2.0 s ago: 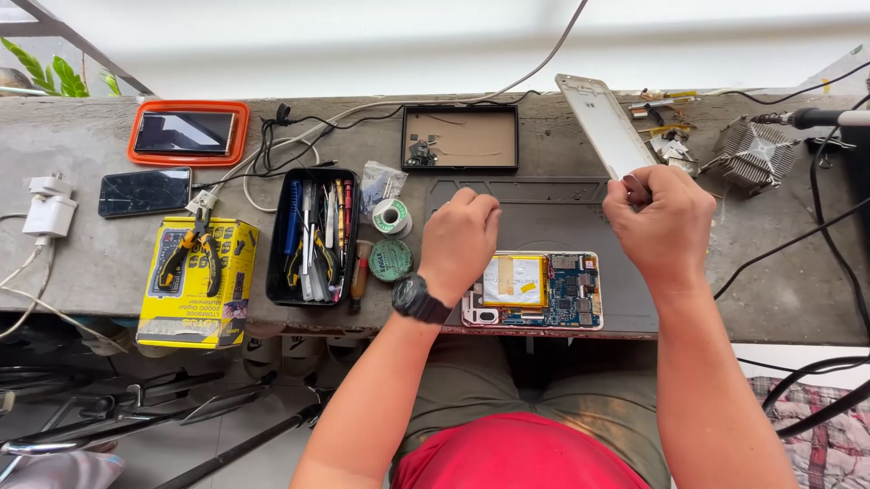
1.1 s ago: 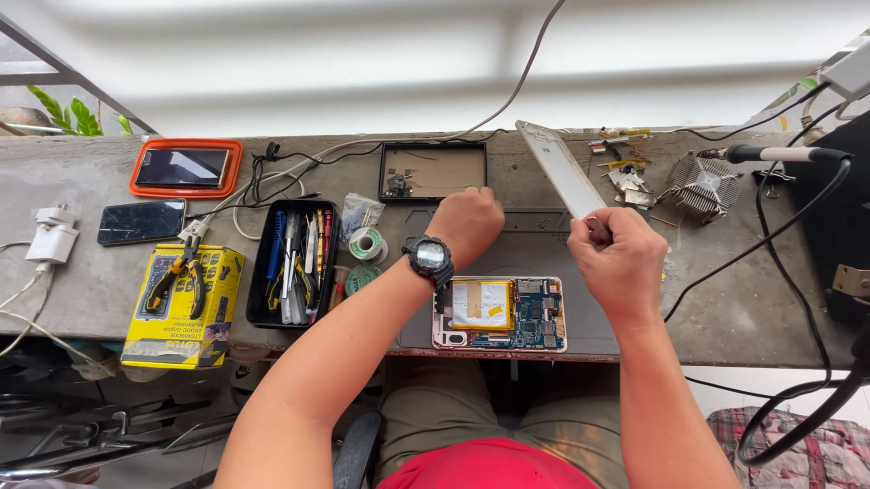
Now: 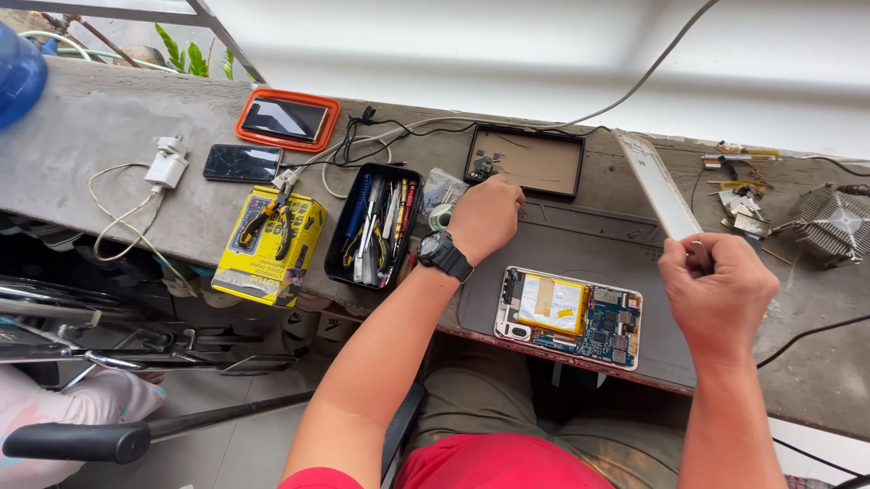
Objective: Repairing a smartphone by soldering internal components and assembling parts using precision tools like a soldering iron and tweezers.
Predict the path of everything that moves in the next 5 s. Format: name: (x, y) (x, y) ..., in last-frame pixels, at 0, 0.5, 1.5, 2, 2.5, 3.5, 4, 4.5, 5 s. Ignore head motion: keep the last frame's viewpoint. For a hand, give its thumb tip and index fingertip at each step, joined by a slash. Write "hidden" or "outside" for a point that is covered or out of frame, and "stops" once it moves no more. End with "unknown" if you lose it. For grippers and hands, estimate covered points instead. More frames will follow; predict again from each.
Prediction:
white tablet back cover: (659, 187) (676, 165) (678, 175) (685, 170) (659, 184) (662, 176) (627, 174) stops
shallow black tray with brown bottom: (526, 162) (526, 162) (499, 153) stops
metal tweezers: hidden hidden (756, 250) (760, 247) (751, 230) (737, 204) (685, 187) (652, 291) (674, 295)
left hand: (510, 203)/(521, 206) (547, 199)/(550, 199) (585, 154)/(586, 156) (587, 159)/(584, 161) (530, 187)/(523, 184) (563, 191)/(584, 175) (557, 197)/(566, 195) (549, 325)/(550, 289) (534, 299)/(526, 307)
right hand: (679, 245)/(684, 251) (727, 228)/(723, 237) (726, 228)/(734, 238) (734, 225)/(735, 239) (714, 231)/(722, 229) (722, 208)/(734, 197) (674, 198)/(690, 187) (661, 302)/(655, 290) (620, 324)/(617, 318)

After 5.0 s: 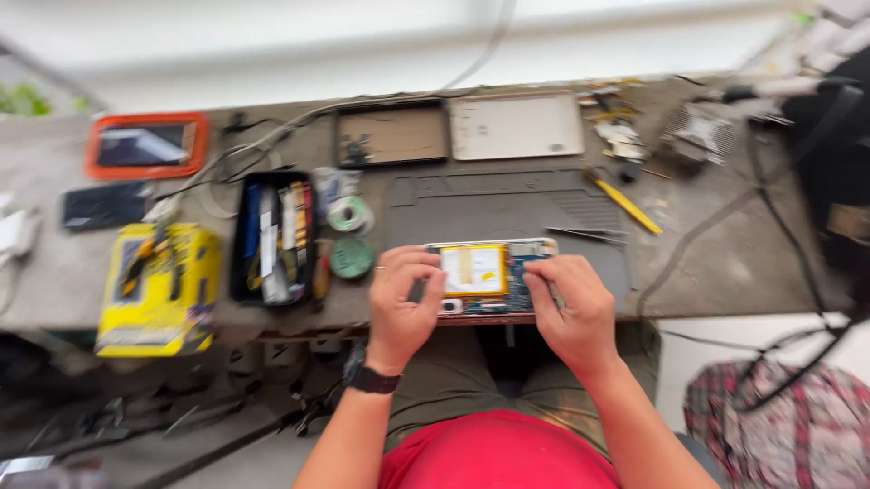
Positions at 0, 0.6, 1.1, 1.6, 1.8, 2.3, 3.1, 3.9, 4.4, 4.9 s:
gold precision screwdriver: hidden hidden hidden hidden hidden (304, 212) (387, 236) (530, 260) (541, 246) (526, 262)
left hand: (444, 271)/(439, 281) (291, 298)/(276, 293) (277, 287)/(275, 286) (299, 242)/(295, 242) (314, 244)/(299, 242) (314, 241)/(300, 240) (371, 254)/(373, 248) (514, 263)/(510, 255) (523, 251)/(521, 242) (525, 262)/(522, 255)
right hand: (530, 273)/(525, 269) (298, 224)/(286, 235) (321, 220)/(299, 234) (308, 168)/(301, 193) (325, 176)/(305, 192) (326, 187)/(317, 191) (405, 215)/(400, 224) (552, 236)/(557, 271) (547, 246)/(549, 224) (539, 259)/(540, 271)

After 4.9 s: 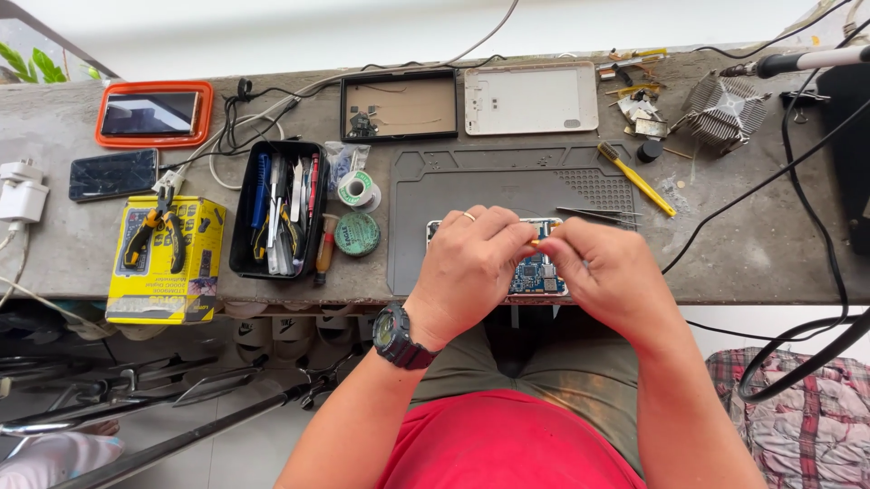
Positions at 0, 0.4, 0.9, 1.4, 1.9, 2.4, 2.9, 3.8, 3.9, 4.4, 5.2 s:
metal tweezers: (598, 215) (598, 215) (598, 215) (567, 197) (455, 189) (458, 182) (455, 181) (464, 185) (462, 188) stops
gold precision screwdriver: (536, 243) (618, 178) (622, 180) (620, 184) (562, 190) hidden hidden (601, 186) stops
black and white soldering iron: (795, 62) (795, 62) (795, 62) (795, 62) (795, 62) (795, 62) (795, 62) (795, 62) (795, 62) (795, 62) outside
left hand: (535, 242)/(532, 236) (520, 245)/(517, 203) (564, 222)/(563, 218) (552, 196)/(543, 199) (436, 203)/(429, 203) (437, 200)/(435, 197) (436, 201)/(434, 198) stops
right hand: (550, 240)/(549, 253) (620, 214)/(621, 208) (615, 205)/(613, 197) (620, 209)/(624, 197) (590, 206)/(587, 196) (524, 162)/(529, 163) (520, 146)/(528, 159) (660, 75)/(661, 77) (665, 74)/(650, 67) (695, 156)/(794, 133) outside

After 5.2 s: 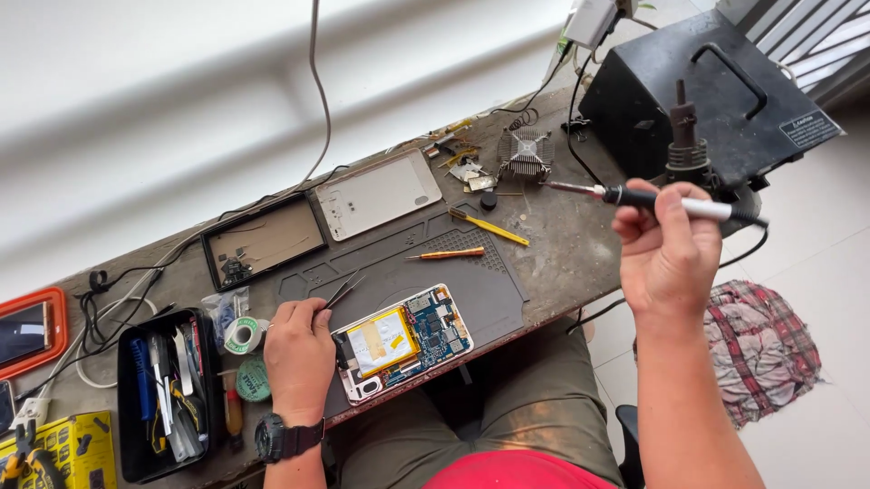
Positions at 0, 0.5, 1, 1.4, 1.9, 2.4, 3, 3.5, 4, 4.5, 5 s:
black and white soldering iron: (657, 201) (661, 236) (582, 202) (557, 165) (547, 163) (554, 183) (545, 168) (554, 170) (568, 187) (583, 199) (529, 236)
left hand: (321, 314)/(322, 307) (320, 314)/(321, 307) (320, 313)/(322, 307) (322, 314)/(323, 306) (321, 315)/(322, 307) (459, 231)/(450, 227) (514, 182)/(502, 184) (515, 182)/(505, 184) (512, 181)/(504, 181) (513, 191)/(507, 189) (518, 213)/(532, 218)
right hand: (662, 191)/(668, 195) (667, 229)/(676, 229) (570, 197)/(572, 190) (538, 159)/(538, 152) (532, 154)/(533, 150) (539, 170)/(542, 165) (530, 158)/(535, 148) (539, 159)/(546, 154) (549, 176)/(565, 172) (565, 189)/(585, 185) (519, 239)/(544, 221)

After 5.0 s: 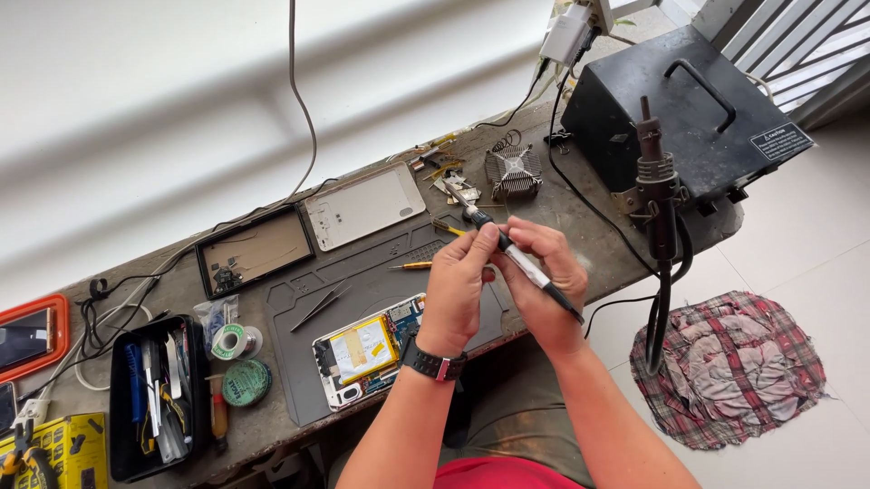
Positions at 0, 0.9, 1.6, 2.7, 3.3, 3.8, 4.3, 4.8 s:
black and white soldering iron: (506, 247) (511, 226) (570, 129) (528, 126) (528, 126) hidden hidden hidden
left hand: (492, 225)/(508, 230) (500, 208)/(506, 219) (519, 319)/(517, 324) (526, 323)/(512, 334) outside outside unknown
right hand: (491, 251)/(513, 234) (534, 256)/(540, 238) (594, 126)/(593, 112) (586, 316)/(585, 313) outside outside unknown

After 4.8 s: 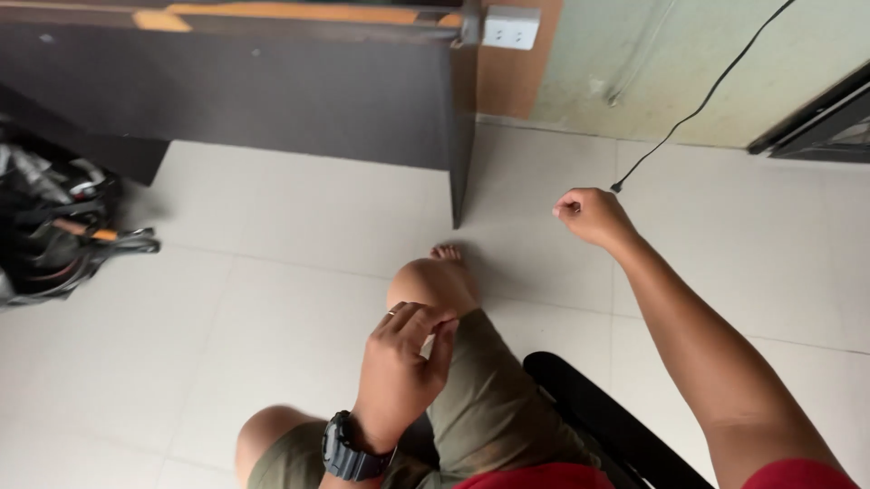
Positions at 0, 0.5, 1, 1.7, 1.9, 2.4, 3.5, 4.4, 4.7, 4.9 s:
plug with white power cord: (613, 96) (613, 96) (613, 96) (588, 119) (520, 93) (515, 42) (516, 45) (518, 23) (518, 23) hidden
left hand: (449, 324)/(452, 318) (536, 172)/(536, 171) (558, 147)/(560, 145) (548, 167)/(549, 171) (549, 172)/(552, 175) (542, 173)/(545, 176) (539, 185)/(544, 184) (517, 204)/(519, 201) (383, 268)/(389, 279) (266, 421)/(302, 443)
right hand: (559, 210)/(556, 214) (600, 115)/(593, 116) (613, 106)/(618, 94) (601, 123)/(604, 123) (525, 99)/(527, 102) (519, 54)/(507, 55) (503, 61)/(497, 61) (486, 181)/(481, 181) (380, 255)/(371, 253) (274, 391)/(261, 395)

